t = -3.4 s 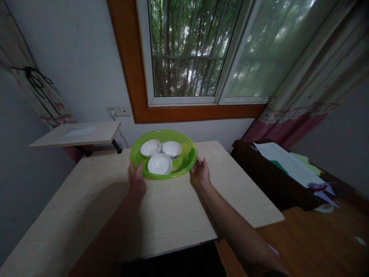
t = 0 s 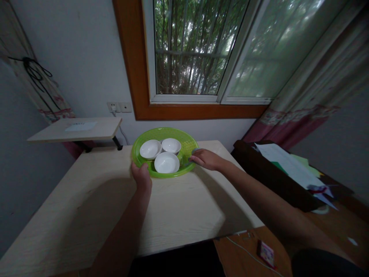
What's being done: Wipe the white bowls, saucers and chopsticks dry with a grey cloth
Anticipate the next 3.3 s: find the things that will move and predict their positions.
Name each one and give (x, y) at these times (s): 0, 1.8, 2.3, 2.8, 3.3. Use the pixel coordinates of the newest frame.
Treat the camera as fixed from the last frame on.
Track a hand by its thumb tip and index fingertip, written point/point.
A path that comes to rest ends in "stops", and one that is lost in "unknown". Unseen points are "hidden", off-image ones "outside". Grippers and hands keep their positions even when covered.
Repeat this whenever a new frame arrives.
grey cloth: (194, 155) (192, 162) (194, 147) (192, 167) (194, 153)
left hand: (147, 165)/(142, 157) (142, 158)/(141, 154) (140, 157)/(141, 151) (140, 155)/(140, 149) (141, 152)/(140, 146)
right hand: (191, 159)/(194, 163) (190, 168)/(186, 169) (191, 156)/(194, 161) (189, 177)/(186, 174) (197, 161)/(194, 163)

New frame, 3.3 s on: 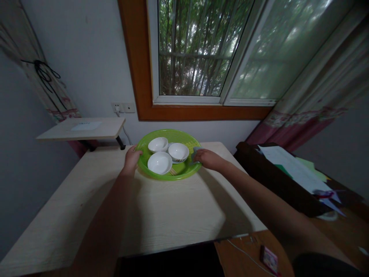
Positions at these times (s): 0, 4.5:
grey cloth: (195, 154) (191, 168)
right hand: (198, 162)/(195, 164) (194, 178)/(193, 173)

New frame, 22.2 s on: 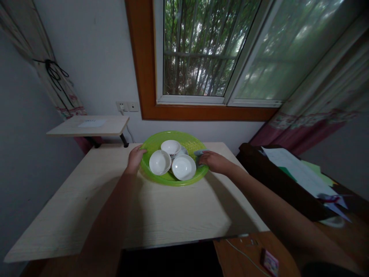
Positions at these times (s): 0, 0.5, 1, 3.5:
grey cloth: (199, 157) (194, 170) (190, 174) (198, 148)
left hand: (147, 151)/(147, 145) (152, 162)/(142, 152) (150, 162)/(150, 153) (146, 153)/(147, 147)
right hand: (205, 164)/(200, 167) (199, 176)/(197, 176) (191, 182)/(192, 180) (198, 152)/(197, 154)

